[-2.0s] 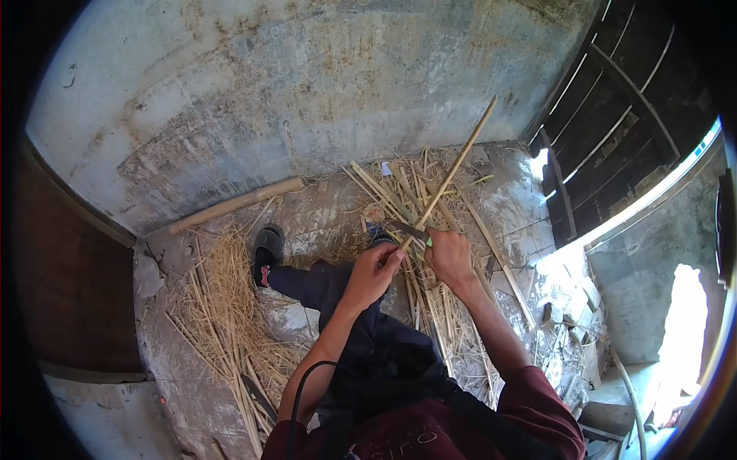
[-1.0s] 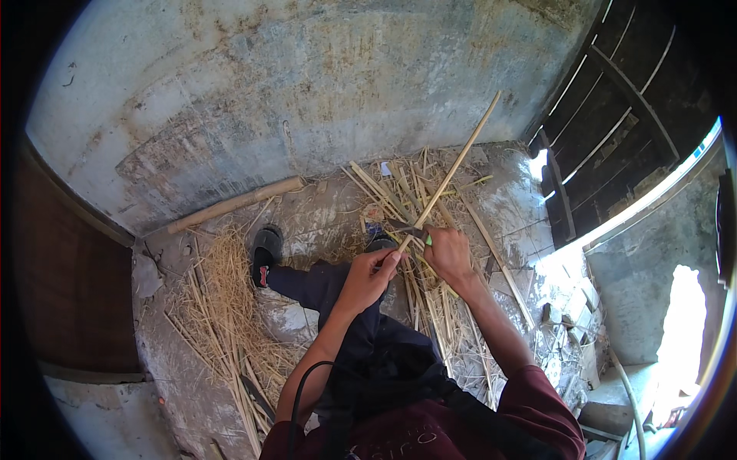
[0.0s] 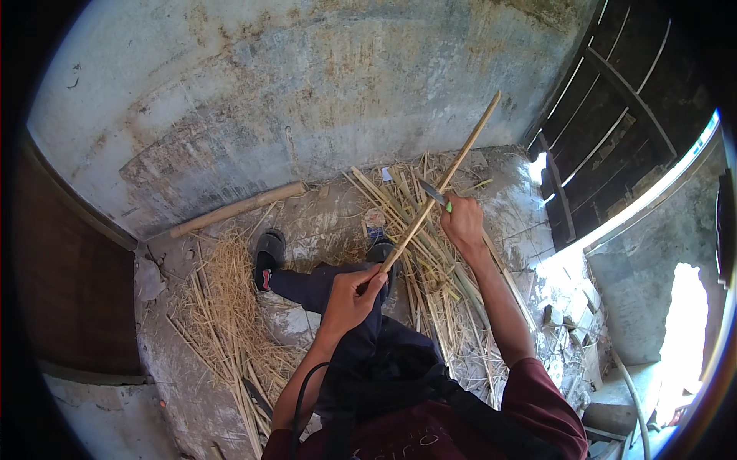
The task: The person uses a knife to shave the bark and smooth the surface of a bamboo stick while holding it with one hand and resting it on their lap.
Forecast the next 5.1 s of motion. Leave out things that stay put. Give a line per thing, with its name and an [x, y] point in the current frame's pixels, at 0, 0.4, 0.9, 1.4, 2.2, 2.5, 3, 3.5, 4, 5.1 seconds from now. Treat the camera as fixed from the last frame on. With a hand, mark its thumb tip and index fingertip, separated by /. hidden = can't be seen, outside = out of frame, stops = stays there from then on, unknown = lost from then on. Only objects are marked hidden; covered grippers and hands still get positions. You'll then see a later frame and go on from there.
long flat bamboo strip: [439, 191] [425, 187] [417, 183] [419, 181] [419, 197] [416, 209] [374, 201] [408, 200] [421, 195] [426, 202]
green-handled knife: [441, 199] [426, 195] [415, 205] [418, 197] [456, 157] [486, 126] [473, 179] [453, 241] [392, 260] [430, 224]
left hand: [383, 276]/[385, 267] [368, 281]/[369, 268] [362, 279]/[360, 264] [360, 281]/[356, 266] [350, 302]/[346, 287] [343, 316]/[340, 302] [332, 307]/[332, 320] [361, 286]/[369, 300] [366, 285]/[375, 291] [354, 299]/[361, 295]
right hand: [451, 209]/[443, 196] [437, 203]/[430, 195] [427, 210]/[422, 203] [425, 203]/[422, 198] [463, 167]/[457, 155] [491, 137]/[487, 130] [470, 236]/[474, 232] [457, 245]/[457, 234] [405, 275]/[403, 266] [438, 241]/[437, 236]

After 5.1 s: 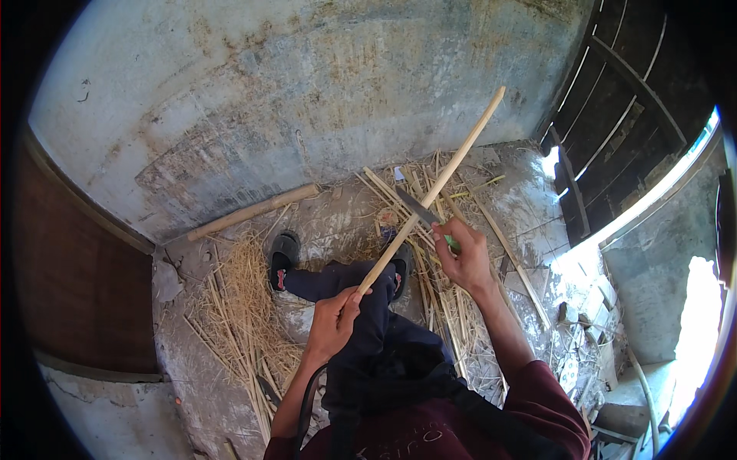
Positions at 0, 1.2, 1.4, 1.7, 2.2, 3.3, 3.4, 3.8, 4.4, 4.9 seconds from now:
long flat bamboo strip: [428, 199] [438, 188] [435, 187] [435, 187] [430, 192] [429, 186] [427, 186] [414, 180] [410, 185] [406, 188]
green-handled knife: [432, 220] [401, 243] [395, 255] [400, 246] [424, 222] [422, 206] [421, 206] [405, 211] [435, 168] [440, 147]
left hand: [358, 295]/[366, 291] [361, 297]/[362, 284] [363, 296]/[363, 283] [363, 294]/[363, 281] [357, 297]/[358, 285] [377, 289]/[367, 288] [374, 288]/[365, 286] [369, 283]/[361, 282] [364, 289]/[356, 288] [357, 298]/[351, 296]
right hand: [440, 237]/[439, 232] [417, 263]/[410, 255] [410, 272]/[403, 263] [416, 263]/[409, 257] [436, 240]/[432, 236] [427, 209]/[423, 206] [426, 210]/[420, 200] [414, 210]/[410, 205] [437, 174]/[436, 168] [446, 159]/[442, 150]

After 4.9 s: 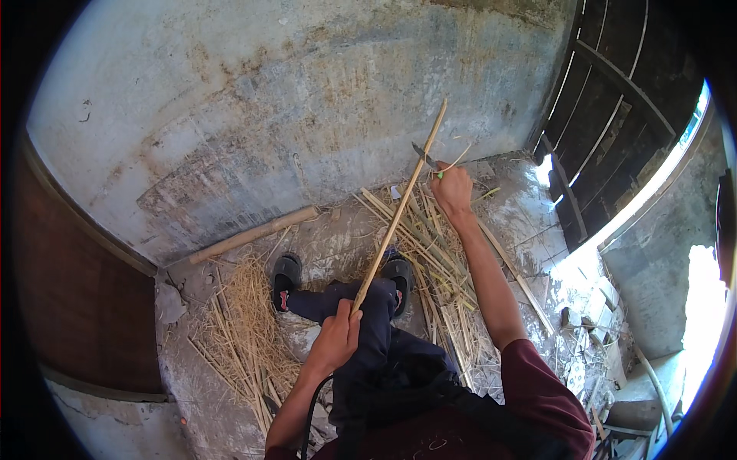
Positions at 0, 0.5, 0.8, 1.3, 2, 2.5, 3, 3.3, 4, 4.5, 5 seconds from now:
long flat bamboo strip: [402, 207] [401, 216] [393, 240] [358, 224] [412, 213] [424, 211] [441, 202] [445, 198] [455, 204] [458, 202] [461, 199]
green-handled knife: [433, 164] [445, 147] [466, 144] [454, 176] [422, 254] [404, 273] [414, 266] [423, 258] [402, 287] [399, 293] [404, 289]
left hand: [360, 314]/[354, 312] [353, 326]/[346, 322] [346, 340]/[340, 336] [330, 311]/[333, 324] [372, 295]/[384, 305] [375, 299]/[391, 297] [377, 308]/[389, 298] [380, 312]/[388, 298] [387, 320]/[384, 305] [390, 315]/[381, 298] [388, 317]/[381, 300]
right hand: [440, 176]/[435, 167] [452, 158]/[447, 151] [469, 152]/[473, 154] [466, 284]/[474, 282] [428, 269]/[433, 256] [408, 287]/[412, 274] [423, 277]/[424, 274] [429, 274]/[434, 271] [413, 301]/[412, 298] [412, 309]/[407, 302] [418, 302]/[415, 297]

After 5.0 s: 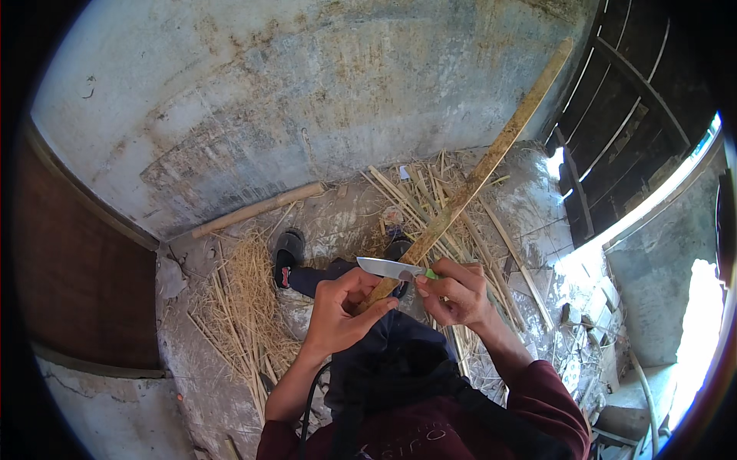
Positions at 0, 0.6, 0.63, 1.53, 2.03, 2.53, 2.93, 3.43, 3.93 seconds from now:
long flat bamboo strip: [474, 182] [464, 192] [465, 192] [449, 209] [438, 215] [428, 226] [374, 207] [418, 194] [448, 186]
green-handled knife: [410, 273] [426, 254] [426, 254] [509, 184] [523, 164] [549, 146] [509, 180] [429, 240] [415, 253]
left hand: [392, 301]/[385, 282] [384, 302]/[375, 296] [383, 302]/[374, 296] [360, 319]/[350, 314] [349, 322]/[340, 318] [342, 327]/[334, 324] [327, 311]/[338, 316] [350, 289]/[370, 299] [367, 298]/[380, 293]
right hand: [424, 287]/[421, 281] [437, 271]/[437, 267] [438, 270]/[438, 266] [508, 196]/[513, 199] [523, 173]/[527, 176] [544, 160]/[544, 163] [513, 228]/[515, 227] [434, 255]/[439, 249] [420, 268]/[426, 268]

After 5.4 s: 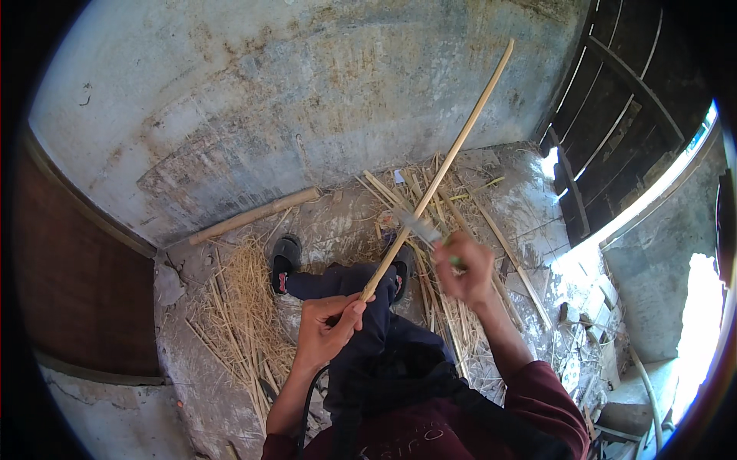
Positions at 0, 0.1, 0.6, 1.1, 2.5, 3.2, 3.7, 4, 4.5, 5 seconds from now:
long flat bamboo strip: [438, 179] [429, 184] [437, 181] [437, 186] [435, 194] [420, 218] [397, 238] [360, 219] [424, 199] [437, 197]
green-handled knife: [433, 237] [444, 224] [416, 249] [426, 239] [441, 196] [481, 157] hidden hidden hidden [403, 263]
left hand: [361, 304]/[370, 296] [357, 307]/[366, 298] [360, 306]/[366, 297] [363, 307]/[362, 303] [367, 306]/[362, 305] [345, 325]/[339, 324] [332, 331]/[328, 332] [318, 318]/[319, 328] [354, 293]/[362, 312] [374, 292]/[380, 300]
right hand: [432, 254]/[437, 256] [444, 240]/[449, 244] [422, 263]/[426, 264] [433, 247]/[437, 240] [441, 197]/[438, 183] [482, 165]/[482, 152] [484, 217]/[486, 219] [456, 318]/[463, 322] [478, 230]/[479, 224] [412, 277]/[413, 269]

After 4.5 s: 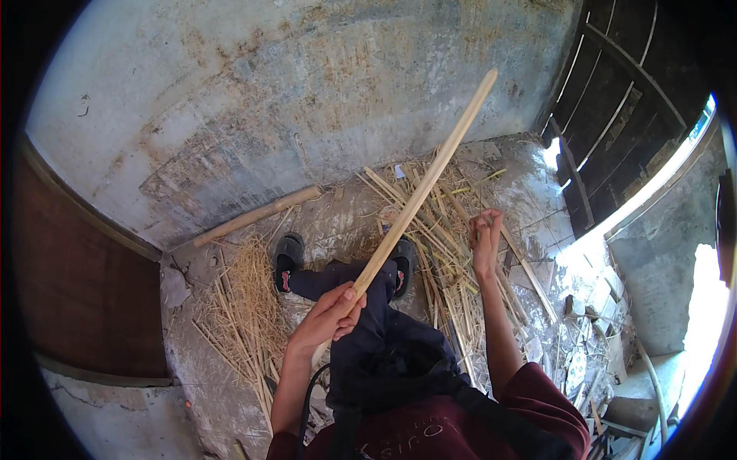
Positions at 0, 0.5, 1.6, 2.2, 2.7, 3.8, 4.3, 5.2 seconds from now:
long flat bamboo strip: [420, 193] [433, 191] [421, 196] [413, 195] [409, 200] [388, 205] [388, 217] [388, 224]
green-handled knife: hidden [400, 258] [416, 236] [428, 211] [440, 182] [428, 165] [450, 142] [456, 146]
left hand: [351, 290]/[360, 308] [371, 288]/[378, 296] [366, 293]/[365, 297] [359, 300]/[353, 305] [353, 306]/[346, 311] [335, 313]/[327, 316] [334, 318]/[327, 321] [338, 318]/[334, 321]
right hand: [479, 224]/[480, 217] [408, 272]/[410, 264] [425, 246]/[426, 245] [437, 224]/[437, 221] [444, 201]/[444, 199] [439, 179]/[438, 175] [451, 159]/[450, 155] [460, 156]/[461, 149]

